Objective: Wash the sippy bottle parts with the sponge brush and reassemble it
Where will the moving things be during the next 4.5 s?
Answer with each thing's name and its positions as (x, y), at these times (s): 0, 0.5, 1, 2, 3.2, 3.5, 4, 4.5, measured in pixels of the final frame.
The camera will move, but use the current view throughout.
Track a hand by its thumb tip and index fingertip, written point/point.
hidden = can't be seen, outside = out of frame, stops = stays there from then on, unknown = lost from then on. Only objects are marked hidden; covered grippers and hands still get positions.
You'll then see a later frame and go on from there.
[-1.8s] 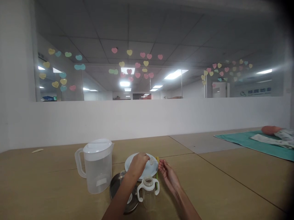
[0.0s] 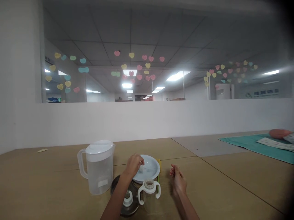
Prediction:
white collar ring: (128, 199) (128, 199) (128, 199) (127, 200) (159, 174) (166, 168) (160, 175) (153, 181)
clear silicone nipple: (128, 195) (128, 195) (128, 195) (127, 194) (159, 172) (167, 167) (163, 172) (155, 175)
weighted straw with round disc: (142, 167) (141, 150) (151, 155) (150, 183) (150, 183) (150, 183) (150, 185) hidden
left hand: (141, 163)/(144, 165) (141, 152)/(144, 152) (149, 161)/(153, 160) (139, 192)/(137, 184) (172, 182)/(169, 180) (162, 166)/(162, 165) (151, 185)/(150, 179) (146, 191)/(154, 167)
right hand: (174, 164)/(172, 166) (164, 165)/(161, 167) (158, 167)/(158, 173) (161, 165)/(159, 169) (164, 176)/(167, 167) (162, 169)/(167, 161) (158, 176)/(158, 169) (151, 181)/(151, 178)

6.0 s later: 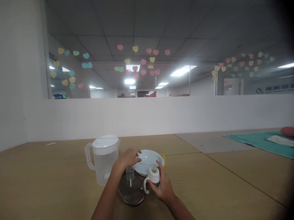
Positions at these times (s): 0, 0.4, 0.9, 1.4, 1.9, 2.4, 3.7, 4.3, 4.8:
clear dome cap: (130, 173) (130, 173) (130, 173) (130, 173) (130, 173) (129, 170) (153, 166) (155, 168) (146, 151)
left hand: (141, 159)/(142, 153) (146, 174)/(149, 152) (153, 181)/(161, 166) (158, 177)/(156, 167) (144, 176)/(150, 157) (130, 173)/(132, 163) (153, 176)/(153, 161) (154, 178)/(155, 166) (146, 157)/(150, 144)

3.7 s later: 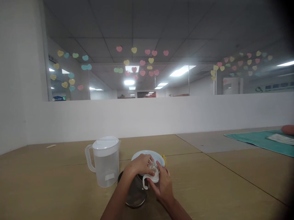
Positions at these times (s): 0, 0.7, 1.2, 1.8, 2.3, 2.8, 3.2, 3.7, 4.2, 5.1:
white collar ring: (154, 174) (154, 174) (154, 174) (154, 174) (152, 176) (154, 173) (151, 153) (145, 149) (144, 150) (142, 152)
clear silicone nipple: (153, 169) (153, 169) (153, 169) (153, 169) (153, 168) (154, 168) (149, 150) (143, 147) (143, 147) (141, 149)
clear dome cap: (153, 167) (155, 169) (146, 152) (148, 166) hidden hidden hidden (149, 166) stops
weighted straw with round disc: hidden hidden hidden hidden hidden hidden (153, 174) (152, 173) (156, 161) (164, 157)
left hand: (154, 177)/(154, 162) (155, 180)/(155, 167) (147, 158)/(150, 145) (145, 170)/(154, 160) (155, 173)/(153, 161) (153, 161)/(151, 164) (148, 145)/(144, 149) (141, 143)/(142, 143) (140, 143)/(141, 143) (140, 144)/(141, 145)
right hand: (149, 177)/(157, 161) (149, 176)/(156, 161) (149, 176)/(157, 160) (149, 176)/(157, 159) (147, 180)/(154, 163) (148, 177)/(156, 160) (148, 177)/(155, 161) (151, 169)/(150, 169) (156, 163)/(153, 159) (164, 159)/(162, 158)

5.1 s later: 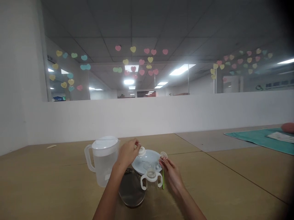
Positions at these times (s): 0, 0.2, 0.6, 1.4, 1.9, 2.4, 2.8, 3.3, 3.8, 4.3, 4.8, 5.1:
translucent plastic pitcher: (106, 161) (106, 161) (106, 161) (106, 161) (106, 161) (106, 161) (106, 161) (108, 160) (112, 156) (115, 153) (123, 153) (121, 159)
white collar ring: (142, 152) (142, 152) (144, 154) (164, 166) (168, 167) (162, 167) (157, 166) (149, 167) stops
clear silicone nipple: (141, 149) (141, 149) (143, 151) (154, 154) (162, 156) (142, 161) (143, 163) (143, 165) stops
weighted straw with round disc: (164, 156) (160, 163) hidden hidden hidden hidden hidden hidden hidden hidden hidden hidden
left hand: (139, 144)/(140, 145) (140, 145)/(140, 146) (142, 146)/(142, 147) (167, 165)/(167, 163) (160, 148)/(159, 150) (141, 158)/(143, 152) (84, 143)/(84, 140) (96, 141)/(91, 141) (119, 138)/(116, 133) (129, 140)/(127, 133) (132, 133)/(127, 125) (137, 137)/(133, 129)
right hand: (163, 158)/(162, 157) (157, 163)/(158, 159) (157, 164)/(154, 168) (160, 167)/(160, 159) (162, 166)/(166, 158) unknown

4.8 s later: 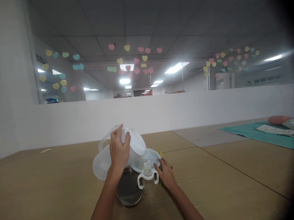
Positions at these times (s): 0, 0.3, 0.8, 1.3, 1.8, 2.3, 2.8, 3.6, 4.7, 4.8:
translucent plastic pitcher: (119, 153) (117, 160) (101, 162) stops
yellow sponge brush: (161, 156) (161, 156) (161, 156) (161, 156) (161, 156) (161, 156) (159, 162) (159, 147) (152, 154) (152, 152)
weighted straw with round disc: hidden hidden hidden hidden hidden hidden hidden (143, 143) (120, 190) (120, 190)
left hand: (128, 133)/(122, 124) (133, 136)/(129, 129) (93, 138)/(84, 138) (90, 142)/(86, 142) (90, 139)/(76, 145) (139, 152)/(139, 156) (145, 167)/(143, 170) (145, 144)/(146, 144) (132, 157)/(132, 159) (136, 157)/(136, 157)
right hand: (156, 164)/(157, 160) (156, 164)/(157, 160) (156, 163)/(157, 159) (156, 163)/(157, 159) (164, 160)/(165, 156) (160, 170)/(162, 174) (163, 169)/(163, 173) (169, 159)/(166, 157) (167, 165)/(163, 161) (168, 165)/(163, 160)

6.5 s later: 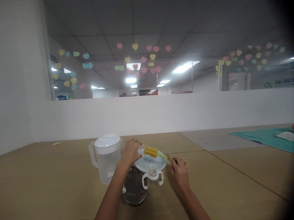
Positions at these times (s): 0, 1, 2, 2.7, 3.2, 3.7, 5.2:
yellow sponge brush: (156, 153) (156, 154) (159, 155) (158, 162) (165, 155) (163, 155) (159, 154)
white collar ring: (152, 167) (152, 167) (152, 167) (152, 167) (152, 166) (151, 165) (133, 179)
clear silicone nipple: hidden (145, 164) (144, 151) (135, 183) (135, 188) stops
clear dome cap: (141, 150) (133, 173) (133, 174) hidden hidden hidden hidden
left hand: (141, 155)/(142, 145) (134, 176)/(136, 157) (145, 155)/(144, 148) (134, 180)/(135, 175) unknown
right hand: (174, 165)/(166, 156) (174, 165)/(167, 158) (173, 165)/(168, 160) (175, 167)/(170, 164) (181, 166)/(176, 162) (180, 166)/(175, 163) (174, 165)/(170, 164)

